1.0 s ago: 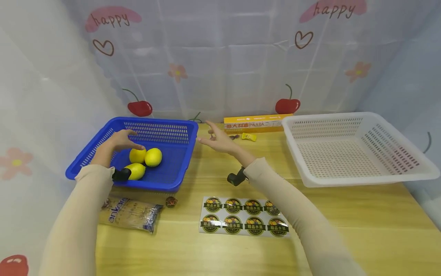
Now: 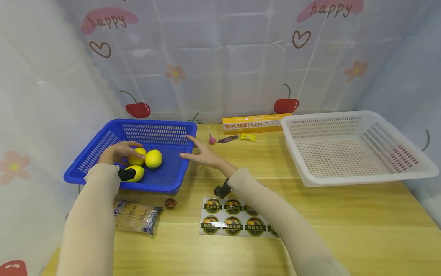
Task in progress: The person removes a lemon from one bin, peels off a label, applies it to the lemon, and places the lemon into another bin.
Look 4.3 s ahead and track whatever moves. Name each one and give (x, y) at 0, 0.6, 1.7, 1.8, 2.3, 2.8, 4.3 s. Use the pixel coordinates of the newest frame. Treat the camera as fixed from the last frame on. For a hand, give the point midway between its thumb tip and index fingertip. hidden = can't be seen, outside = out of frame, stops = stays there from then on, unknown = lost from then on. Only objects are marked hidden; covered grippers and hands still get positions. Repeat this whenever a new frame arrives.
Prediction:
yellow lemon: (138, 156) (136, 148) (193, 144) (199, 145) (224, 156) (233, 168) (239, 167)
left hand: (146, 152) (142, 144) (197, 145) (203, 147) (228, 158) (236, 169) (241, 167)
right hand: (187, 145) (187, 144) (223, 150) (229, 153) (253, 168) (268, 188) (273, 207)

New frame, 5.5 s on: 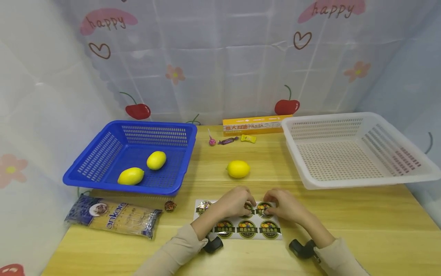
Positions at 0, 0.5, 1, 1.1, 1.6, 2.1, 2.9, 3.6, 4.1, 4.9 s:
yellow lemon: (238, 169) (238, 169) (238, 169) (238, 169) (239, 169) (240, 169) (239, 148) stops
round black and gold sticker: (264, 209) (264, 211) (264, 197) (263, 194) (262, 191) (258, 182) (246, 150) (239, 146) stops
left hand: (255, 212) (254, 211) (252, 199) (249, 190) (244, 167) (245, 169) (238, 139) (237, 135) (243, 140) (238, 138)
right hand: (267, 207) (271, 207) (271, 195) (271, 193) (268, 188) (264, 180) (253, 148) (245, 142) stops

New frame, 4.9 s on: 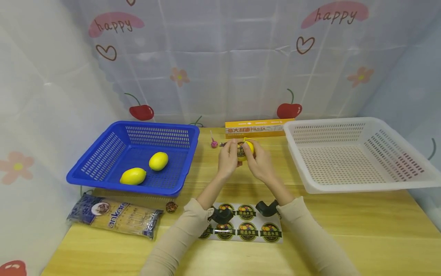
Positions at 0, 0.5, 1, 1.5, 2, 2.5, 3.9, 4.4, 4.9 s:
yellow lemon: (243, 150) (246, 147) (243, 150) (243, 149) (249, 148) (291, 127) (306, 141) (304, 145) (303, 146)
round black and gold sticker: (240, 150) (241, 151) (243, 151) (241, 148) (251, 146) (292, 124) (306, 138) (302, 143) (302, 144)
left hand: (240, 141) (240, 141) (240, 141) (239, 139) (232, 144) (179, 141) (166, 158) stops
right hand: (246, 144) (246, 145) (250, 144) (251, 141) (254, 138) (297, 116) (306, 134) (303, 141) (307, 142)

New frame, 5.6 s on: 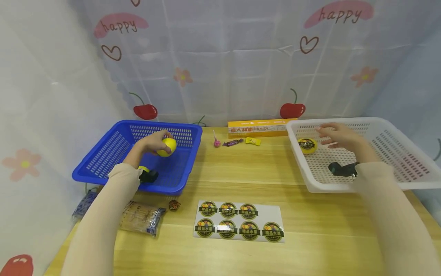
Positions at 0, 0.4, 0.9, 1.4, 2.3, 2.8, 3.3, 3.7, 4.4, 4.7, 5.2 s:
yellow lemon: (166, 146) (185, 126) (222, 141) (236, 162) (240, 176) stops
left hand: (174, 145) (190, 125) (228, 140) (241, 162) (244, 176) (244, 174) (239, 170) (243, 196) (245, 210) stops
right hand: (320, 128) (311, 129) (286, 144) (266, 165) (254, 200) (254, 204) (255, 208) (256, 209) (255, 211) (256, 210) (260, 203)

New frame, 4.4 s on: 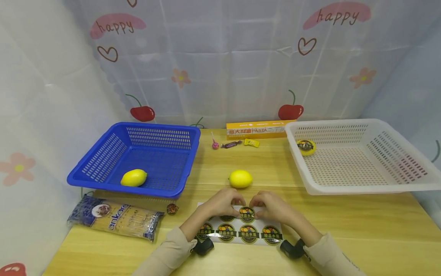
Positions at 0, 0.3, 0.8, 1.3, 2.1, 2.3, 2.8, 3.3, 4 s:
yellow lemon: (240, 179) (240, 179) (240, 179) (240, 179) (240, 160) (239, 151) (243, 149) stops
round black and gold sticker: (247, 214) (247, 215) (251, 207) (257, 195) (259, 169) (257, 161) (246, 149) stops
left hand: (245, 212) (244, 212) (243, 210) (238, 172) (241, 154) (240, 143) stops
right hand: (255, 214) (255, 212) (260, 206) (263, 191) (265, 165) (263, 156) (253, 145) (250, 146) (250, 147)

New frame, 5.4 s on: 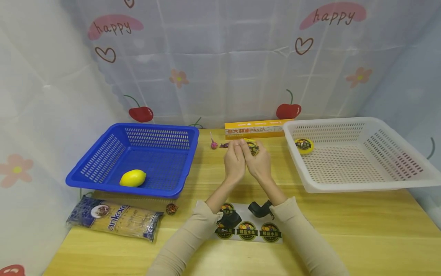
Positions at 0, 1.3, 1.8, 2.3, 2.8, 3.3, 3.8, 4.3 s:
yellow lemon: (249, 148) (247, 151) (248, 151) (245, 151) (249, 152) (292, 138) (331, 125) (328, 129)
round black and gold sticker: (252, 149) (247, 150) (247, 149) (243, 148) (250, 149) (294, 135) (333, 122) (329, 126)
left hand: (242, 145) (242, 144) (242, 143) (239, 141) (240, 143) (192, 150) (151, 152) (140, 172)
right hand: (248, 145) (256, 144) (255, 144) (254, 143) (252, 143) (297, 129) (339, 117) (333, 123)

